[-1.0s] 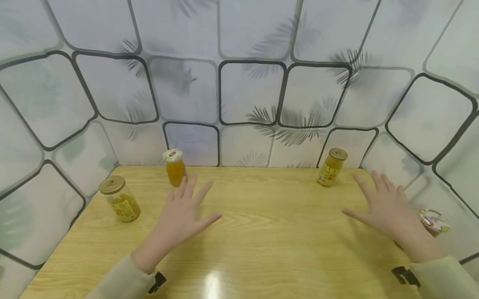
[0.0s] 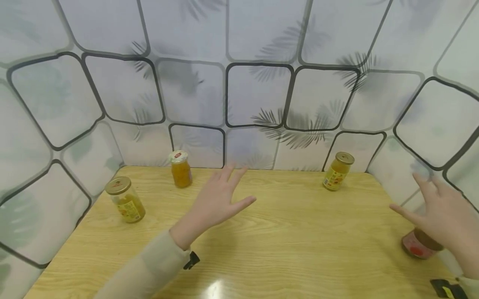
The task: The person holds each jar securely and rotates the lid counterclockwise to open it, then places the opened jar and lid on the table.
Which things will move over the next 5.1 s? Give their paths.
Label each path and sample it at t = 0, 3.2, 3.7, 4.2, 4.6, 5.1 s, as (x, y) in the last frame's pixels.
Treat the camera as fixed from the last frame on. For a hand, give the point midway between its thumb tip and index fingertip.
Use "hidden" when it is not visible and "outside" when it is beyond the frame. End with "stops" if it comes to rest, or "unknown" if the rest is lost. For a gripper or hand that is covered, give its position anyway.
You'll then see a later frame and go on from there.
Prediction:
dark jam jar with pink label: (421, 243) (418, 238) (401, 223) (380, 206) (357, 191) (328, 187)
white patterned lid: hidden (440, 227) (419, 210) (396, 192) (368, 176) (333, 170)
left hand: (251, 182) (282, 196) unknown
right hand: (403, 186) (409, 223) unknown

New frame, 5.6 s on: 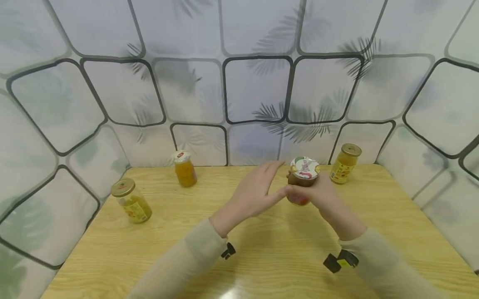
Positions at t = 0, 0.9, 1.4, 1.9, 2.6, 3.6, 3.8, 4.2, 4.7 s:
dark jam jar with pink label: (300, 186) (274, 205) (269, 205) (268, 205) (265, 206) (262, 204) (261, 201) (260, 190) (255, 189)
white patterned lid: (305, 168) (276, 183) (272, 184) (271, 181) (268, 184) (262, 180) (258, 177) (242, 176) (224, 187)
left hand: (289, 172) (289, 184) (285, 185) (283, 179) (273, 182) (268, 179) (263, 176) (247, 176) (229, 185)
right hand: (288, 180) (263, 197) (257, 195) unknown

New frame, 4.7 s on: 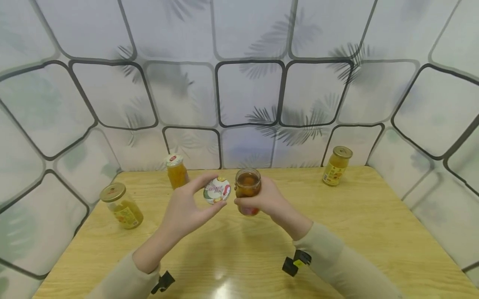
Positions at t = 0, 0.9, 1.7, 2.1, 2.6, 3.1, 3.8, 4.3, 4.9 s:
dark jam jar with pink label: (249, 192) (236, 188) (224, 194) (214, 200) (210, 204) (207, 208) (203, 211) (196, 209) (194, 206)
white patterned lid: (217, 190) (190, 217) (194, 245) (196, 249) (195, 252) stops
left hand: (223, 188) (195, 215) (197, 245) (197, 250) (196, 254) stops
right hand: (237, 193) (225, 190) (215, 195) (205, 202) (201, 205) (199, 210) (193, 214) (188, 213) (186, 210)

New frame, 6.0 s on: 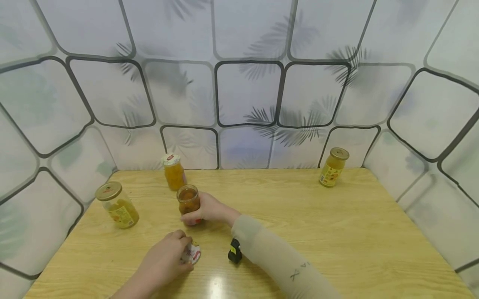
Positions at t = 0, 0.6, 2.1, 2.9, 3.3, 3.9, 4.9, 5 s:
left hand: (193, 256) (193, 255) (135, 179) (115, 175) (116, 181) (128, 197) stops

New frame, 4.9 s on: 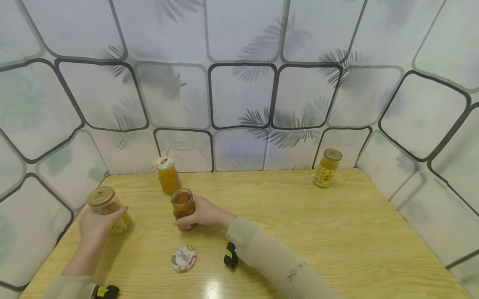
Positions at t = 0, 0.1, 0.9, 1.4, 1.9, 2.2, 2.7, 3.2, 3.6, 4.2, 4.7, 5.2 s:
glass jar with yellow label: (115, 215) (114, 215) (116, 193) (129, 177) (148, 165) (163, 167) (186, 178) (199, 189) (209, 192) (215, 194) (219, 197) (221, 200)
gold metal lid: (101, 196) (101, 196) (100, 169) (117, 150) (139, 137) (157, 140) (185, 150) (202, 160) (212, 163) (216, 167) (220, 173) (221, 174)
left hand: (120, 205) (121, 205) (123, 183) (140, 168) (162, 159) (177, 161) (199, 168) (215, 180) (223, 185) (228, 188) (229, 194) (230, 199)
right hand: (176, 212) (176, 212) (183, 204) (196, 188) (204, 169) (204, 158) (203, 145) (194, 155) (195, 162) (205, 169) (209, 175) (211, 177)

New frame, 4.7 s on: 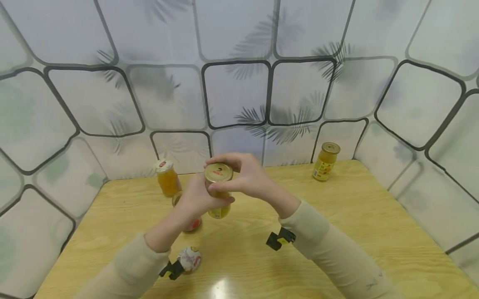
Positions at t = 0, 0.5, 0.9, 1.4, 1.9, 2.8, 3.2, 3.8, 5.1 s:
glass jar with yellow label: (219, 198) (221, 200) (223, 199) (231, 195) (231, 195) (227, 200) (225, 203) stops
gold metal lid: (219, 173) (220, 174) (222, 172) (232, 168) (243, 167) (247, 196) (243, 212) (240, 229) (234, 250)
left hand: (229, 194) (230, 199) (233, 196) (241, 193) (241, 192) (238, 198) (235, 202) (234, 204) (234, 207)
right hand: (208, 175) (210, 178) (216, 174) (228, 170) (238, 167) (241, 198) (237, 212) (234, 229) (229, 252)

